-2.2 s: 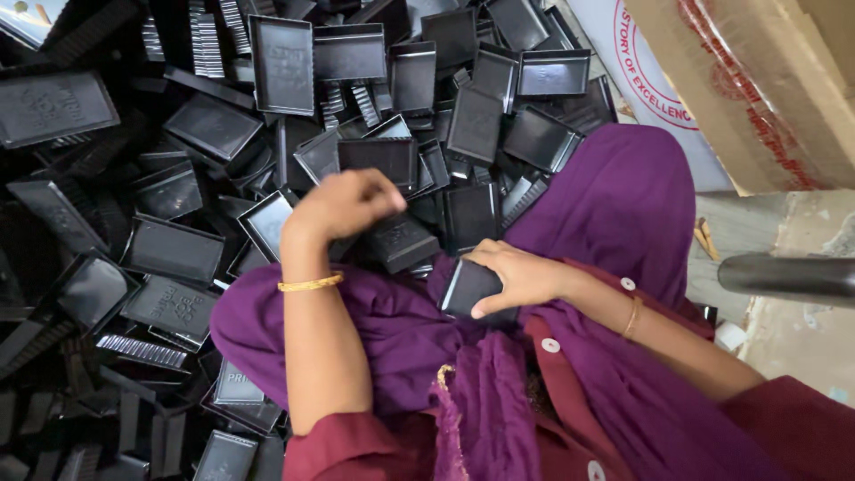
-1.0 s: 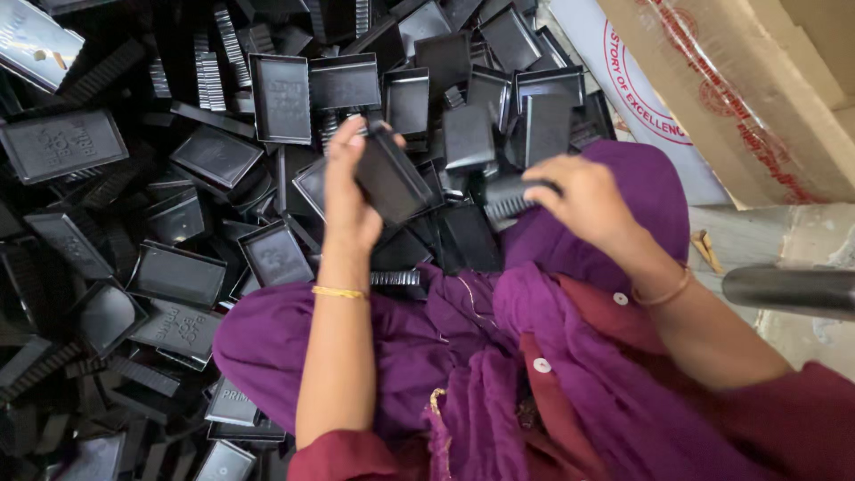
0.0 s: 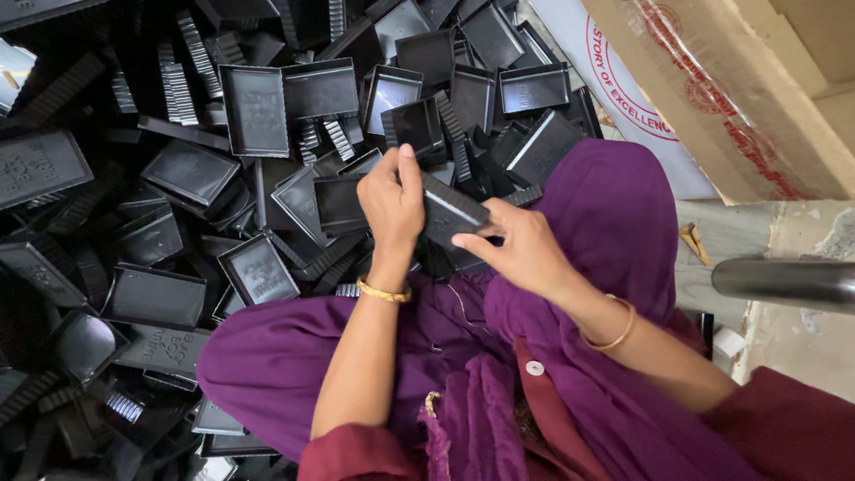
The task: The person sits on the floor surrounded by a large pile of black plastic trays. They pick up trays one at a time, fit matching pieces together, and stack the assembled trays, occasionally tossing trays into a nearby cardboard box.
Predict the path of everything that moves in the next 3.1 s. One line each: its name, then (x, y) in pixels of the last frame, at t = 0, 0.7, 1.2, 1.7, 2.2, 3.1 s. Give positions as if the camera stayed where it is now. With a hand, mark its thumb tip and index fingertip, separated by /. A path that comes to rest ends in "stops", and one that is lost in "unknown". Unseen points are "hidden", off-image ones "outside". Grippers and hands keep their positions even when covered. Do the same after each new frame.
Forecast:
black plastic tray: (441, 220) (360, 181) (408, 172) (443, 189) (441, 185) (682, 45)
black plastic tray lid: (514, 154) (538, 147) (527, 140) (468, 173) (481, 167) (686, 42)
black plastic tray: (345, 204) (345, 204) (345, 204) (345, 204) (345, 204) (390, 200)
left hand: (409, 147)/(407, 174) (346, 156)/(337, 142) (366, 147)/(380, 119) (406, 145)/(446, 128) (399, 150)/(443, 136) (403, 167)/(386, 151)
right hand: (462, 244)/(466, 225) (548, 156)/(551, 122) (540, 133)/(548, 109) (478, 183)/(474, 148) (468, 211)/(482, 152) (702, 98)/(670, 97)

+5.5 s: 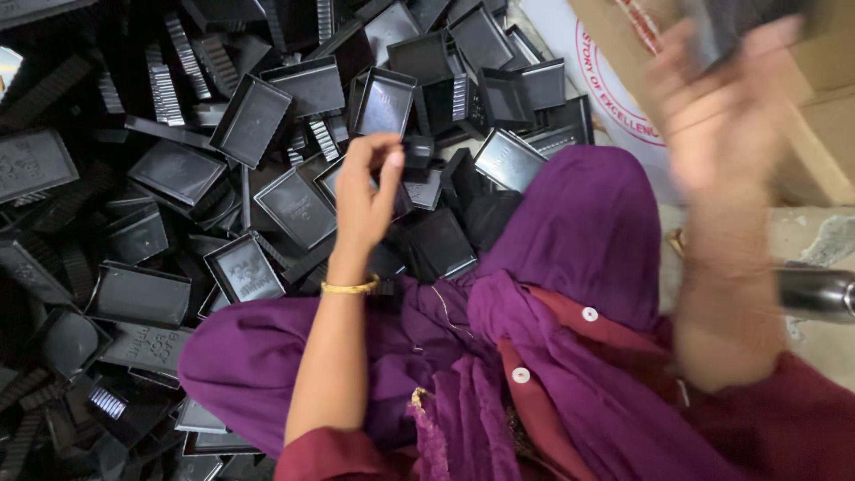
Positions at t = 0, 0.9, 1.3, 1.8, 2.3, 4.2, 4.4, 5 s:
open cardboard box with red-printed tape: (761, 94) (761, 94) (780, 74) (774, 79) (783, 76) (814, 5) stops
left hand: (398, 154)/(396, 142) (339, 376)/(338, 373) (343, 354)/(342, 350) (336, 335)/(336, 332) (332, 311)/(332, 308) (369, 23)/(375, 6) (337, 12)/(334, 17) (413, 148)/(413, 133)
right hand: (752, 57)/(726, 30) (752, 190)/outside (790, 140)/(835, 115) (806, 134)/outside (762, 103)/(808, 45) (555, 42)/outside outside (516, 216)/(530, 183)

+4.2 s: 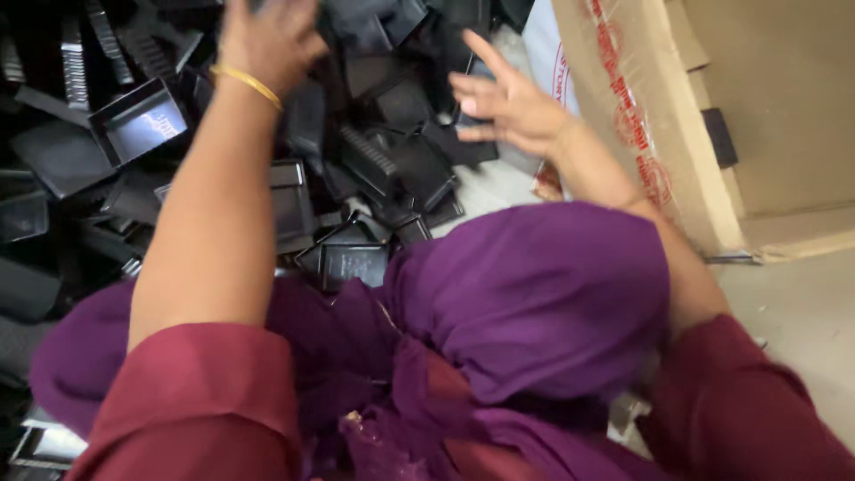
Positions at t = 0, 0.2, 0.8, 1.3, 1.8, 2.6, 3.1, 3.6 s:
left hand: (307, 45)/(318, 30) (274, 28)/(273, 32) (340, 171)/(347, 156) (333, 190)/(347, 163) (328, 103)/(330, 85) (232, 131)/(218, 109) (255, 123)/(244, 104) outside
right hand: (469, 109)/(472, 40) (594, 72)/outside (422, 260)/(448, 230) (425, 259)/(423, 239) (421, 178)/(415, 178) (402, 151)/(394, 135) unknown

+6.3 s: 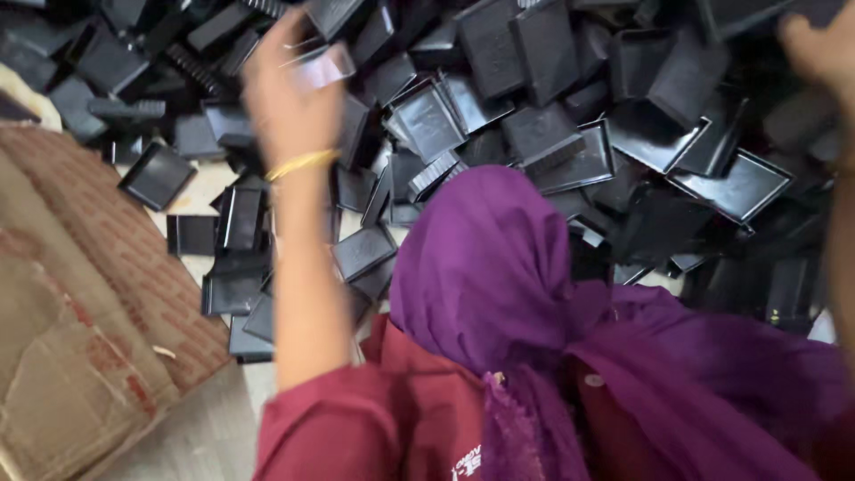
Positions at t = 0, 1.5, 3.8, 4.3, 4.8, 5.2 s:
black plastic tray: hidden hidden (335, 258) (335, 258) (334, 282) (365, 242)
left hand: (343, 73)/(311, 55) (315, 291)/(253, 261) (358, 165)/(291, 107) (312, 231)/(251, 210) (341, 280)/(310, 236) (378, 220)/(335, 196)

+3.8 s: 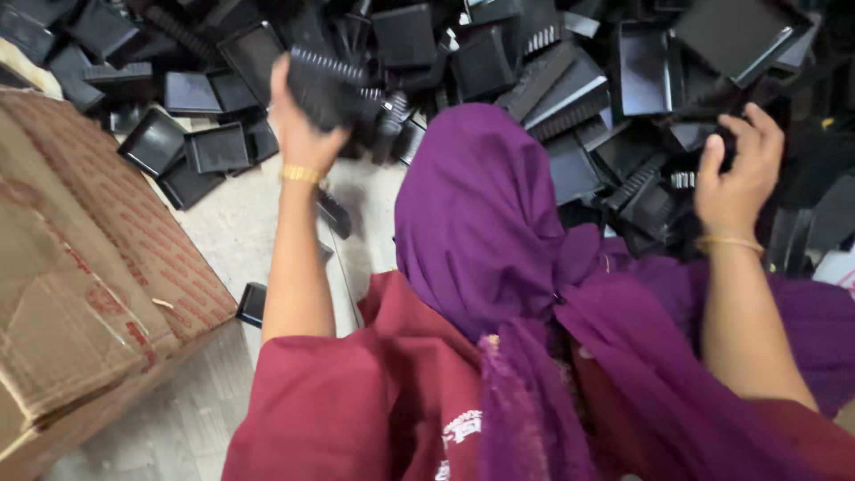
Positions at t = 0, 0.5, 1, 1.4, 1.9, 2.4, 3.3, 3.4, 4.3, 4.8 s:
black plastic tray: (331, 214) (331, 214) (333, 241) (361, 198) hidden hidden hidden hidden hidden hidden
black plastic tray: (254, 305) (254, 305) (254, 305) (254, 305) (260, 255) (268, 193) outside (693, 9) (697, 91) (683, 120)
black plastic tray lid: hidden hidden hidden hidden hidden hidden hidden hidden (729, 96) (698, 136)
left hand: (351, 120)/(282, 57) (311, 196)/(251, 175) (342, 248)/(311, 204) (377, 186)/(333, 162) (310, 120)/(272, 89) (295, 194)/(280, 186) outside outside (750, 11)/(766, 42) (781, 59)/(740, 77)
right hand: (718, 150)/(726, 130) (713, 155)/(722, 129) (708, 159)/(714, 136) (710, 159)/(715, 137) (723, 167)/(752, 145) (738, 180)/(770, 162) (755, 143)/(778, 115) (759, 105)/outside (714, 128)/(733, 100) (706, 151)/(673, 137)

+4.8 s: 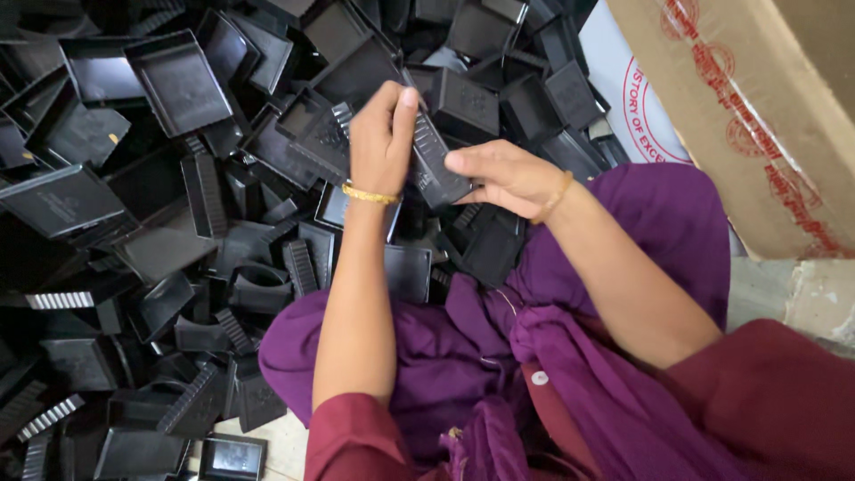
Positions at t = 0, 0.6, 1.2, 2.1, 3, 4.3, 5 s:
black plastic tray: (466, 103) (466, 103) (469, 109) (450, 142) hidden hidden hidden
black plastic tray lid: (530, 110) (530, 110) (558, 111) (466, 143) hidden hidden hidden
black plastic tray: hidden hidden hidden hidden (411, 171) (338, 164) (336, 161)
left hand: (411, 92)/(416, 108) (461, 142)/(452, 80) (481, 144)/(487, 80) (410, 105)/(449, 92) (431, 189)/(422, 164) (286, 162)/(264, 117) (252, 144)/(295, 109)
right hand: (453, 163)/(431, 169) (806, 32)/(758, 32) (539, 134)/(575, 72) (463, 191)/(472, 142) (627, 26)/(610, 19) (541, 120)/(548, 112) (456, 170)/(436, 158)

